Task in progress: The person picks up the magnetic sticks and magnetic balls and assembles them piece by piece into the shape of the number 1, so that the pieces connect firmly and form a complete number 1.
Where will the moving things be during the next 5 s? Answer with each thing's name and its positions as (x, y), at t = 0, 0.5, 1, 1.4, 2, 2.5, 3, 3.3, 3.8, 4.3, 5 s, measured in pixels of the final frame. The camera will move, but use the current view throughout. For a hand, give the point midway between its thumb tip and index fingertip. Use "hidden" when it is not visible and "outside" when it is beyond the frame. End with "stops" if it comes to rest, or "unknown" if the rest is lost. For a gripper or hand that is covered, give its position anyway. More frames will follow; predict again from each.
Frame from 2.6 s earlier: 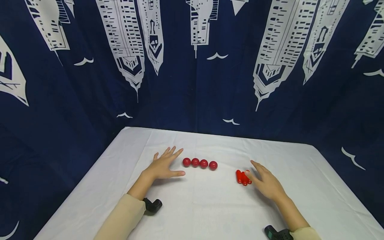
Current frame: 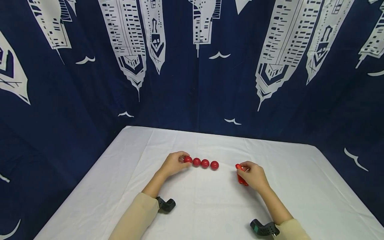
red magnetic stick: (240, 170) (228, 167) (218, 171) (211, 171) (200, 174) (197, 174) (193, 174) (191, 173) (189, 174) stops
left hand: (194, 160) (195, 159) (197, 160) (198, 161) (199, 161) (200, 161) (195, 161) (190, 167) (192, 174) stops
right hand: (243, 169) (232, 168) (221, 168) (213, 168) (202, 172) (199, 170) (196, 170) (194, 171) stops

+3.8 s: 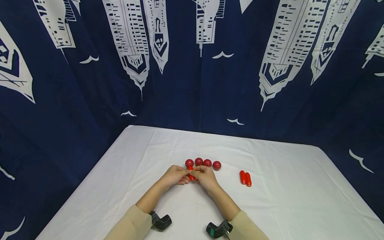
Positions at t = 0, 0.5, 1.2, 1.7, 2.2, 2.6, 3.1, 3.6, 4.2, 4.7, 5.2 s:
right hand: (195, 171) (194, 170) (194, 172) (201, 169) (206, 157) (205, 155) (201, 160) (201, 161) stops

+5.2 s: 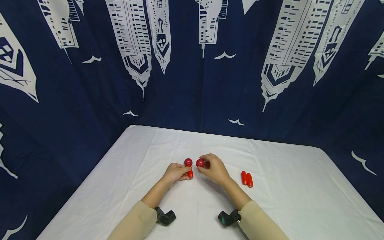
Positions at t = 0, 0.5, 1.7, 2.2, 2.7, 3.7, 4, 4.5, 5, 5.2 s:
red magnetic ball: (200, 163) (200, 166) (195, 178) (194, 180) (194, 180) (197, 177) stops
left hand: (195, 171) (195, 171) (194, 170) (195, 171) (195, 171) (200, 177) stops
right hand: (203, 163) (202, 167) (199, 179) (197, 181) (196, 181) (200, 177) stops

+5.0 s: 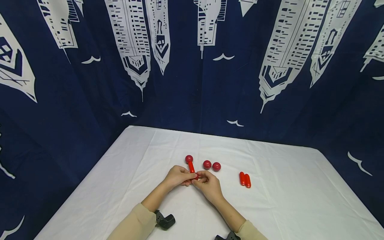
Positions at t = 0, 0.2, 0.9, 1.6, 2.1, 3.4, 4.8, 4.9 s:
right hand: (199, 177) (199, 177) (201, 177) (218, 175) (231, 172) (253, 176) (251, 176) (249, 176)

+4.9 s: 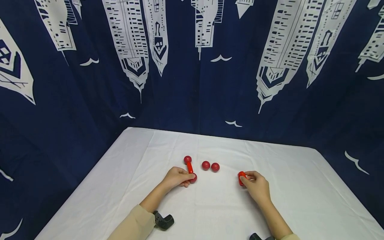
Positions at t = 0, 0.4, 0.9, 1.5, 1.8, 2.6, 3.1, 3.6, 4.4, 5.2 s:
red magnetic stick: (244, 178) (237, 178) (224, 182) (212, 183) (207, 185) (197, 188) (196, 188) (196, 186) (195, 182) (196, 181)
right hand: (247, 176) (239, 175) (227, 179) (214, 181) (209, 182) (199, 186) (199, 186) (199, 188) (200, 189) (200, 186)

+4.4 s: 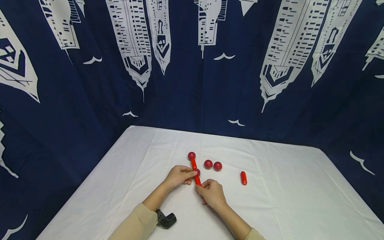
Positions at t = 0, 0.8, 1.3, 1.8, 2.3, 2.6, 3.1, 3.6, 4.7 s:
left hand: (200, 173) (203, 181) (202, 180) stops
right hand: (202, 188) (203, 185) (202, 185) (201, 184) (206, 178) (210, 171) (212, 159) stops

